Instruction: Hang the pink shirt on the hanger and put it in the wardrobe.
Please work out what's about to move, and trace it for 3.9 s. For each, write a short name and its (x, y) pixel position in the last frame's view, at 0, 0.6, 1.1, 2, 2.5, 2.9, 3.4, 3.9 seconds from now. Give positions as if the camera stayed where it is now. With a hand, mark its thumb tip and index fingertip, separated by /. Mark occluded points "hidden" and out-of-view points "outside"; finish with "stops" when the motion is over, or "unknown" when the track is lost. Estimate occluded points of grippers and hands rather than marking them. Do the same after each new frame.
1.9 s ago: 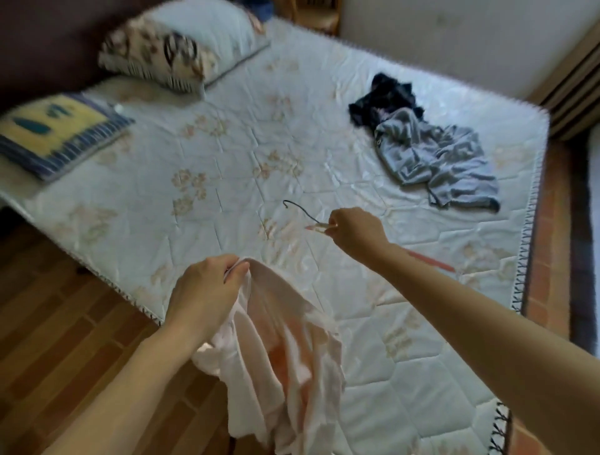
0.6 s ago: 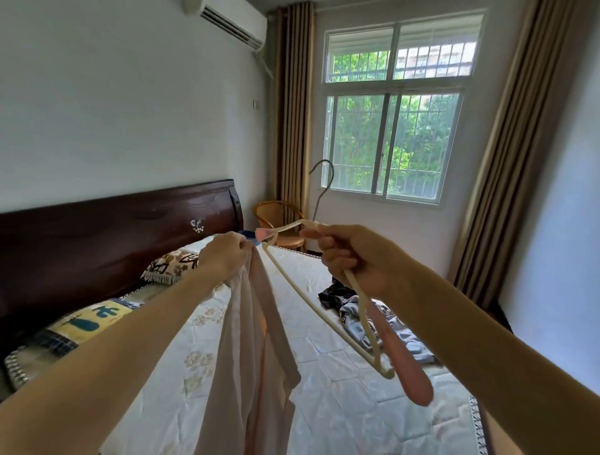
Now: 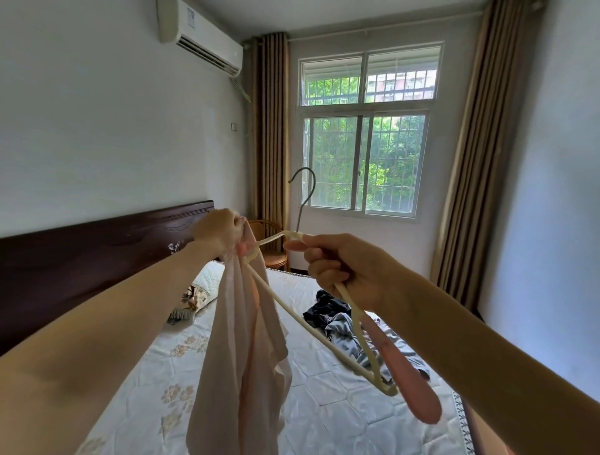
pink shirt: (242, 366) (273, 358) (283, 335) (250, 331) (230, 344) (225, 358) (234, 377) (273, 357)
cream and pink hanger with metal hook: (309, 281) (316, 282) (322, 258) (278, 241) (227, 259) (233, 266) (255, 275) (240, 264)
left hand: (240, 217)/(238, 230) (280, 203)/(279, 224) (305, 192)/(314, 207) (249, 195)/(258, 190) (215, 219)/(199, 234) (223, 225)/(215, 231) (238, 238)/(235, 237) (212, 250)/(221, 246)
right hand: (300, 240)/(288, 248) (307, 240)/(298, 241) (322, 219)/(318, 226) (289, 278)/(294, 282) (328, 245)/(322, 247) (323, 255)/(325, 257) (296, 248)/(296, 257) (276, 254)/(277, 227)

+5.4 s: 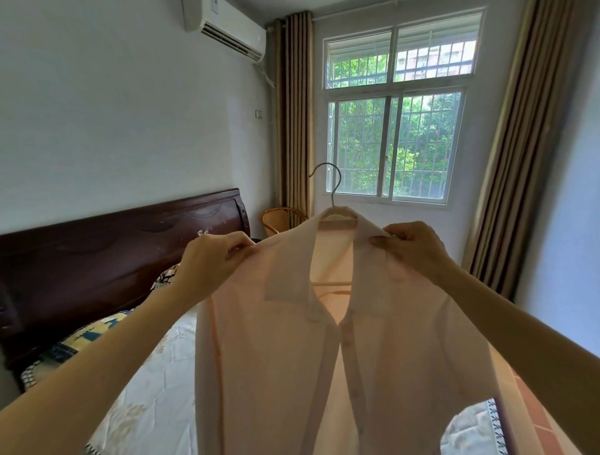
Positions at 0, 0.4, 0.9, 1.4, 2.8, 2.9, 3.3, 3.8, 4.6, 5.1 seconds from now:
pink shirt: (333, 356) (329, 352) (323, 352) (313, 342) (305, 350) (307, 351) (316, 351) (310, 345) (291, 351) (298, 346)
cream and pink hanger with metal hook: (333, 251) (334, 241) (319, 247) (307, 240) (301, 248) (303, 247) (310, 245) (302, 241) (290, 257) (287, 246)
left hand: (255, 244)/(254, 247) (221, 245)/(226, 244) (251, 237)/(250, 239) (244, 228)/(246, 231) (237, 242)/(241, 240) (239, 240)/(242, 238) (244, 239)/(246, 237) (233, 238)/(236, 237) (217, 243)/(222, 242) (214, 240)/(218, 241)
right hand: (372, 234)/(374, 244) (374, 229)/(375, 239) (358, 233)/(357, 238) (355, 245)/(355, 226) (370, 230)/(362, 230) (369, 242)/(361, 229) (380, 237)/(377, 223) (390, 234)/(384, 219) (376, 247)/(371, 249) (384, 252)/(374, 224)

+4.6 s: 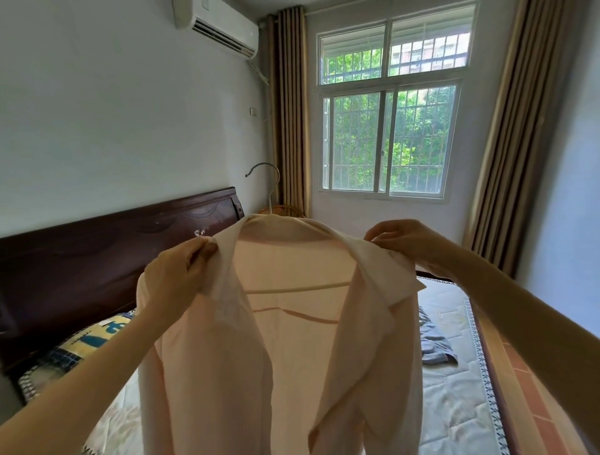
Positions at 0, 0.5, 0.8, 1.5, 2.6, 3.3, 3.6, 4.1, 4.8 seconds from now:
pink shirt: (286, 352) (293, 346) (294, 348) (300, 359) (293, 352) (294, 344) (284, 342) (192, 373) outside
cream and pink hanger with metal hook: (283, 256) (279, 245) (279, 246) (283, 256) (279, 257) (280, 248) (260, 248) (146, 280) outside
left hand: (208, 243)/(213, 243) (204, 241)/(209, 241) (207, 245)/(213, 246) (210, 256)/(214, 252) (218, 254)/(217, 252) (208, 249)/(205, 255) (189, 251)/(186, 255) (39, 305)/(30, 324) outside
right hand: (371, 244)/(365, 246) (378, 249)/(368, 220) (397, 244)/(381, 223) (398, 235)/(382, 236) (316, 234)/(319, 241) (324, 231)/(325, 236) (300, 226)/(308, 236) (196, 247)/(197, 252) outside

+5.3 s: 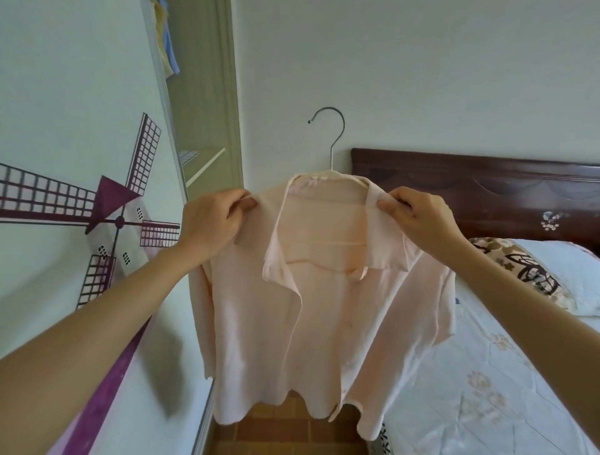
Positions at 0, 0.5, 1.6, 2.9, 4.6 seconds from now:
pink shirt: (319, 300) (303, 227) (249, 152) (203, 118) (202, 48)
cream and pink hanger with metal hook: (325, 211) (305, 159) (241, 108) (175, 67) outside
left hand: (250, 196)/(248, 200) (257, 150)/(253, 157) (212, 105)/(207, 112) (167, 56)/(151, 63) outside
right hand: (383, 199)/(385, 207) (341, 145)/(342, 153) (263, 99)/(264, 103) (182, 60)/(179, 66) outside

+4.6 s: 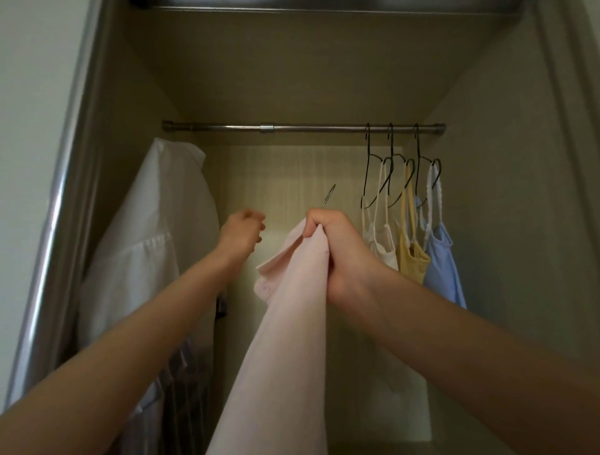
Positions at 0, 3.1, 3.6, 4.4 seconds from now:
pink shirt: (286, 356) (216, 264) (200, 269) (218, 313)
cream and pink hanger with metal hook: (317, 230) (218, 161) (213, 162) hidden
left hand: (258, 218)/(265, 219) (199, 199)/(198, 199) (196, 152)/(211, 164) (52, 257)/(87, 256)
right hand: (299, 240)/(306, 238) (197, 157)/(196, 163) (197, 150)/(197, 157) (194, 235)/(173, 242)

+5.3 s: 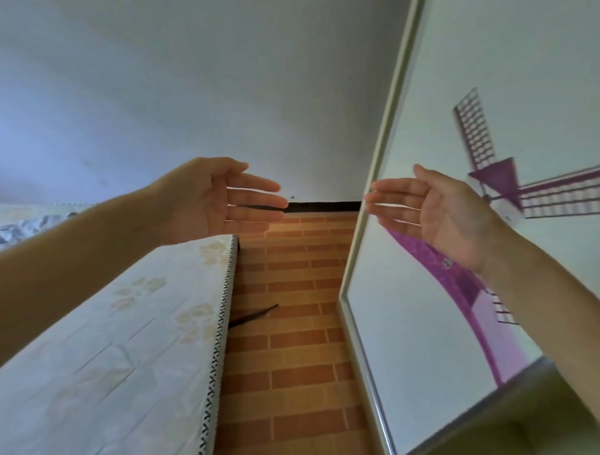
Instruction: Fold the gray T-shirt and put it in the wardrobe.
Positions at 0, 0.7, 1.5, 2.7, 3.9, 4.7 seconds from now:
left hand: (248, 171)/(277, 192) (213, 183)/(231, 191) (230, 135)/(241, 144) (234, 96)/(243, 101) (158, 93)/(167, 95) (97, 97)/(101, 100)
right hand: (409, 170)/(372, 190) (296, 174)/(277, 192) (276, 135)/(267, 145) (265, 96)/(259, 102) (176, 88)/(175, 94) (95, 90)/(100, 95)

